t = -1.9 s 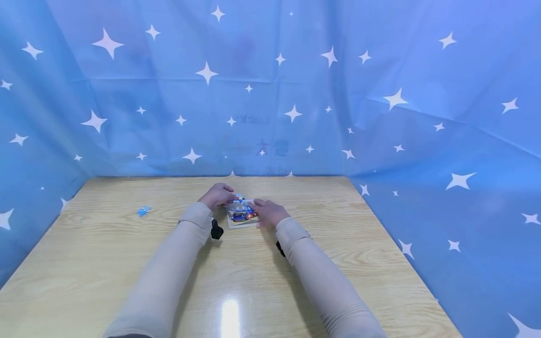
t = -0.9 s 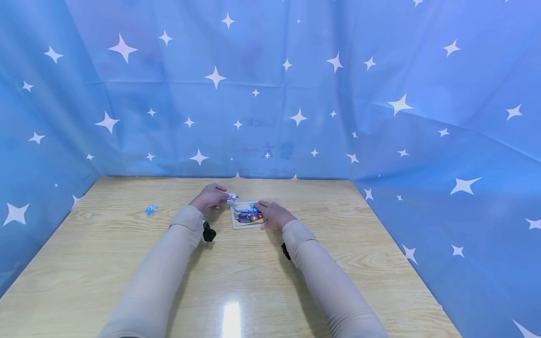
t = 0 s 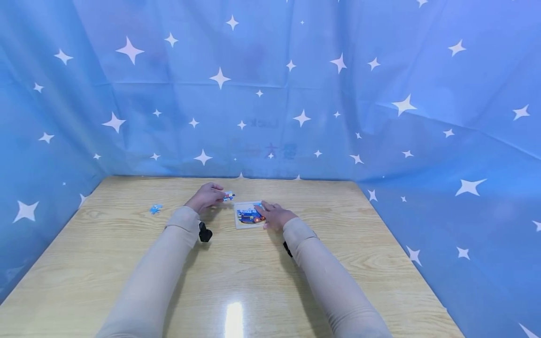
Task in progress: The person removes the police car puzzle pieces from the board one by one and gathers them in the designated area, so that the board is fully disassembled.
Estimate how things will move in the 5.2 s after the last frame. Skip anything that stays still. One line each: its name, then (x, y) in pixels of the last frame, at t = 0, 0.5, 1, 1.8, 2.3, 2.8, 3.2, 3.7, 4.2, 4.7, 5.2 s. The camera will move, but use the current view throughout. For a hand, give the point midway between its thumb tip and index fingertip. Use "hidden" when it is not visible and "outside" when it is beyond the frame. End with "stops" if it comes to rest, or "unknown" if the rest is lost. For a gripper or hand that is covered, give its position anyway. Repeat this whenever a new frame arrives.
light blue puzzle piece with red and dark blue siren: (229, 196) (218, 199) (206, 199) (191, 201) (183, 204) (181, 204) stops
left hand: (230, 192) (221, 195) (211, 195) (194, 195) (186, 200) (182, 200) (179, 201) (178, 193) (185, 194) (184, 207) (190, 210)

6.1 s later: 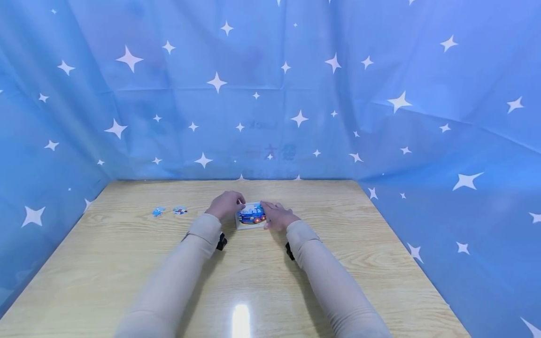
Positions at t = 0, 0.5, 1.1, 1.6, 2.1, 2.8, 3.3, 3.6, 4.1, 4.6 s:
sky blue corner puzzle piece: (258, 207) (258, 207) (258, 207) (260, 206) (260, 206) (260, 204) (262, 201) (258, 201) (245, 202) (236, 205)
left hand: (251, 206) (256, 209) (256, 210) (262, 211) (263, 208) (265, 204) (267, 199) (262, 199) (250, 199) (241, 201)

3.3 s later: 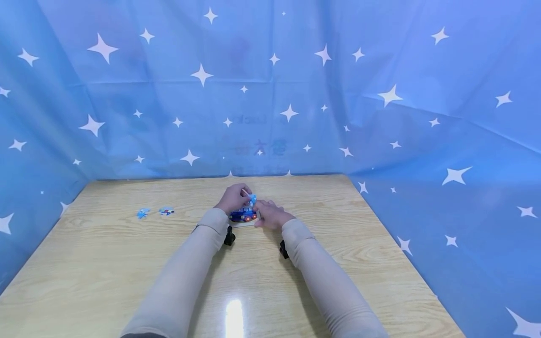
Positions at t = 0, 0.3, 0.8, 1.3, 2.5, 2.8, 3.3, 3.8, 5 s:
sky blue corner puzzle piece: (252, 199) (248, 200) (235, 200) (225, 203) (202, 208) (196, 207) (189, 209) stops
left hand: (257, 197) (253, 197) (240, 197) (231, 199) (208, 205) (202, 205) (195, 206) (195, 203) (236, 214)

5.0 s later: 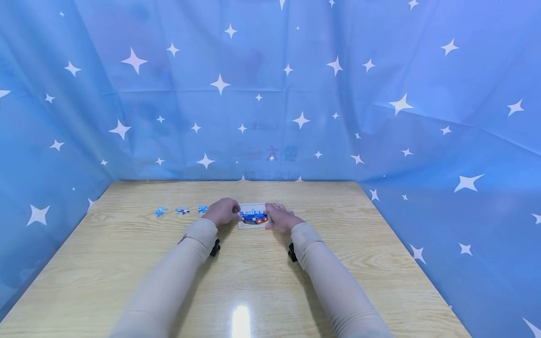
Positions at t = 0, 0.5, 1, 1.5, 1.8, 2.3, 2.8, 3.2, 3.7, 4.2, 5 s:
blue and white edge puzzle piece: (243, 216) (243, 216) (246, 215) (246, 214) (247, 214) (247, 214) (245, 215) (245, 214) (242, 211) (238, 208) (215, 206)
left hand: (248, 215) (248, 215) (248, 215) (249, 213) (250, 213) (250, 213) (249, 212) (249, 212) (247, 206) (242, 206) (219, 203)
right hand: (270, 219) (271, 217) (267, 219) (265, 219) (265, 219) (257, 223) (263, 222) stops

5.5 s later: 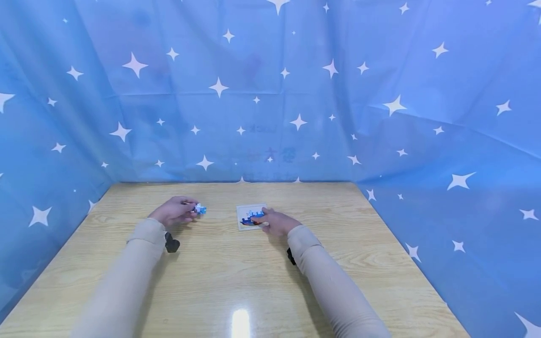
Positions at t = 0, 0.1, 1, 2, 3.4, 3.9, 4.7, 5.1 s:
blue and white edge puzzle piece: (199, 208) (196, 208) (162, 219) (154, 224) stops
left hand: (202, 204) (199, 205) (167, 215) (155, 223) (164, 213) (182, 213) (223, 208) (236, 209)

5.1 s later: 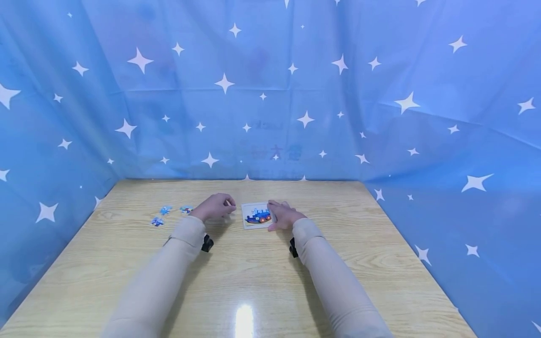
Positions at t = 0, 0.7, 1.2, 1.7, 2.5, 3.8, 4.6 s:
dark blue car body puzzle piece: (257, 214) (257, 214) (257, 214) (257, 214) (260, 212) (257, 206) (245, 210)
left hand: (241, 208) (256, 210) (260, 212) (261, 212) (265, 210) (262, 203) (252, 205)

